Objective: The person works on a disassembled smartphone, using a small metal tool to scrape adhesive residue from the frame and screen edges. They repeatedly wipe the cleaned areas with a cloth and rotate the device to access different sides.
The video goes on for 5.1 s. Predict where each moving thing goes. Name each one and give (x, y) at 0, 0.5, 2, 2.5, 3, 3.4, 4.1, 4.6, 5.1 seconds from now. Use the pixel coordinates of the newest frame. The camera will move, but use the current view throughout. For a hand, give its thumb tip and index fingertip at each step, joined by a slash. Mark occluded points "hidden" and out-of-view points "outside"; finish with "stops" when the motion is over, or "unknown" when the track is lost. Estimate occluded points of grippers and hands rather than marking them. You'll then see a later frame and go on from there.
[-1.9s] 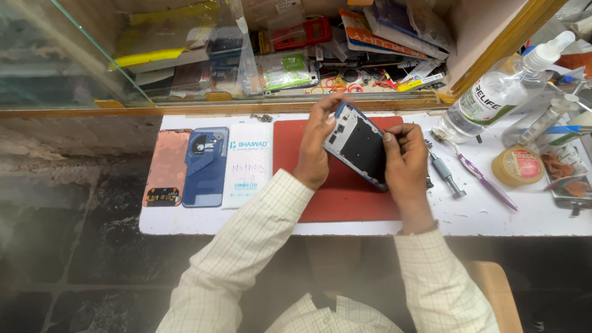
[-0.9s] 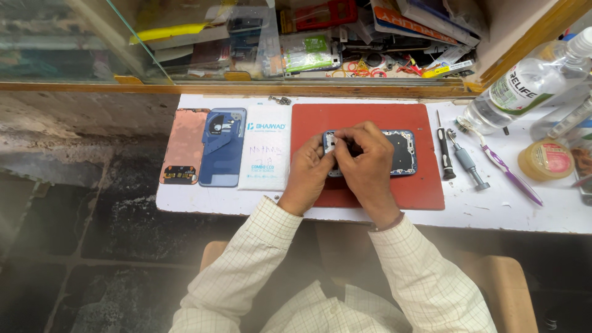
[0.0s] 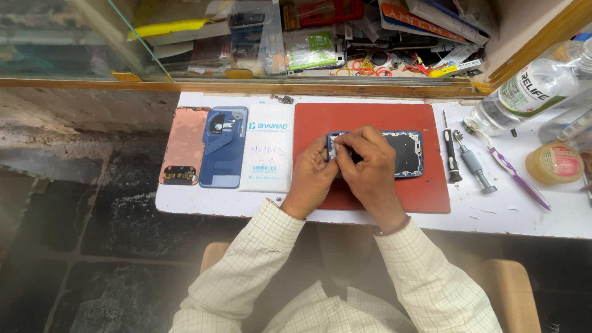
small thin metal scraper blade: (334, 141) (338, 135) (337, 136) (337, 135) (355, 136) (414, 135) (375, 137) (335, 141) (338, 135)
right hand: (340, 144)/(338, 138) (343, 138)/(344, 134) (343, 138)/(344, 135) (343, 139)/(344, 133) (361, 141)/(362, 137) (421, 139)/(423, 136) (380, 140)/(382, 137) (341, 143)/(340, 138) (343, 139)/(342, 133)

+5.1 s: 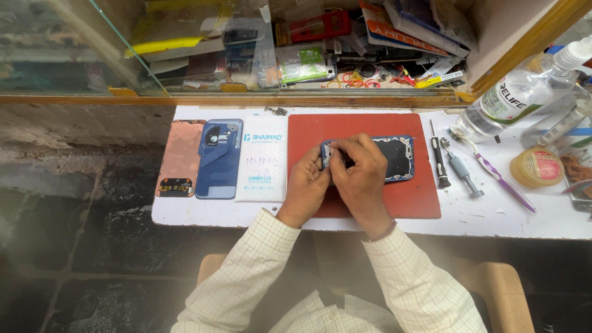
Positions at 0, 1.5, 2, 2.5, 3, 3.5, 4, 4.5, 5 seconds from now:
blue smartphone frame with black inner panel: (368, 160) (367, 161) (367, 161) (369, 162) (373, 142) (366, 149) (356, 143) stops
small thin metal scraper blade: (329, 145) hidden (400, 140) (416, 151) (401, 137) (384, 121) (364, 103) (365, 99) (338, 114)
left hand: (334, 163)/(339, 146) (334, 167)/(338, 146) (336, 169)/(338, 145) (337, 169)/(338, 146) (335, 168)/(329, 148) (333, 85)/(374, 90) (326, 86)/(371, 91) (328, 96)/(365, 92) (327, 94)/(368, 89)
right hand: (334, 149)/(334, 143) (351, 149)/(352, 147) (408, 140)/(409, 137) (426, 153)/(423, 154) (426, 123)/(431, 120) (377, 105)/(380, 99) (363, 108)/(368, 104) (366, 104)/(369, 100) (341, 118)/(343, 114)

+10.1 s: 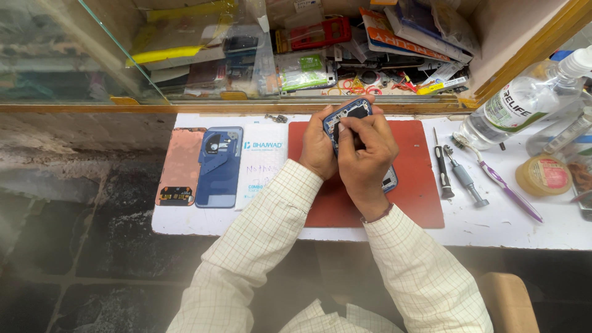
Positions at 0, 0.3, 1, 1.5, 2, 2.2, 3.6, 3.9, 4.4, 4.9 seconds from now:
blue smartphone frame with black inner panel: (360, 149) (359, 149) (359, 149) (355, 154) (353, 158) stops
small thin metal scraper blade: (339, 120) (337, 120) (339, 118) (359, 115) (385, 133) (385, 137) (380, 142) (379, 142) (360, 120) (357, 118)
left hand: (328, 106)/(368, 98) (327, 106)/(366, 98) (327, 106)/(365, 97) (330, 104)/(370, 101) (331, 106)/(369, 110) (329, 108)/(367, 112) (329, 108)/(368, 111) stops
right hand: (343, 126)/(345, 121) (341, 125)/(342, 120) (342, 124)/(343, 119) (360, 121)/(362, 116) (389, 139)/(393, 134) (387, 143)/(391, 139) (382, 148)/(385, 143) (381, 148)/(382, 143) (362, 127)/(363, 122) (359, 122)/(361, 118)

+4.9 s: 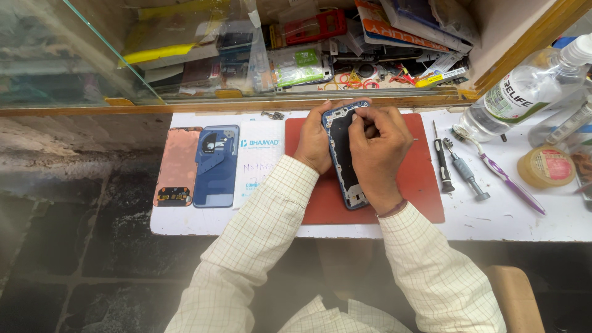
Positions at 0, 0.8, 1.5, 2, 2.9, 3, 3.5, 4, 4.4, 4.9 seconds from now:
small thin metal scraper blade: (354, 112) (351, 113) (353, 112) (346, 114) (340, 116) (340, 116) (350, 111) (364, 106) (361, 108) (356, 109)
right hand: (356, 116)/(357, 113) (354, 117)/(354, 113) (355, 115)/(355, 112) (349, 118)/(349, 113) (345, 121)/(344, 115) (344, 120)/(345, 114) (354, 116)/(353, 111) (366, 109)/(369, 106) (363, 110)/(364, 108) (357, 112)/(359, 109)

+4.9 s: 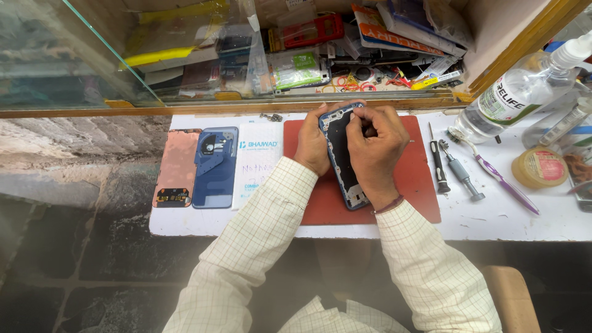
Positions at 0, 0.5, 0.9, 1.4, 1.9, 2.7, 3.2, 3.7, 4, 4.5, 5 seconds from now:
blue smartphone frame with black inner panel: (351, 155) (350, 154) (351, 155) (355, 155) (358, 156) (357, 155) (358, 154) (358, 156) (357, 155) (350, 166) (345, 181)
small thin metal scraper blade: (352, 111) (350, 113) (357, 110) (370, 122) (386, 168) (379, 146) (362, 102) (379, 153) (389, 181) (384, 186) (373, 200)
left hand: (324, 105)/(358, 103) (324, 105)/(359, 102) (324, 104)/(358, 103) (334, 104)/(360, 103) (332, 101)/(363, 102) (328, 98)/(360, 102) (322, 95)/(360, 103) (322, 96)/(359, 103) (325, 103)/(361, 103) (314, 140)/(343, 115) (314, 178)/(334, 136)
right hand: (353, 114)/(356, 112) (355, 116)/(356, 113) (359, 113)/(361, 110) (377, 123)/(377, 119) (393, 170)/(393, 167) (388, 152)/(387, 149) (368, 104)/(369, 102) (393, 162)/(388, 158) (400, 188)/(397, 184) (393, 193)/(389, 185) (383, 202)/(378, 196)

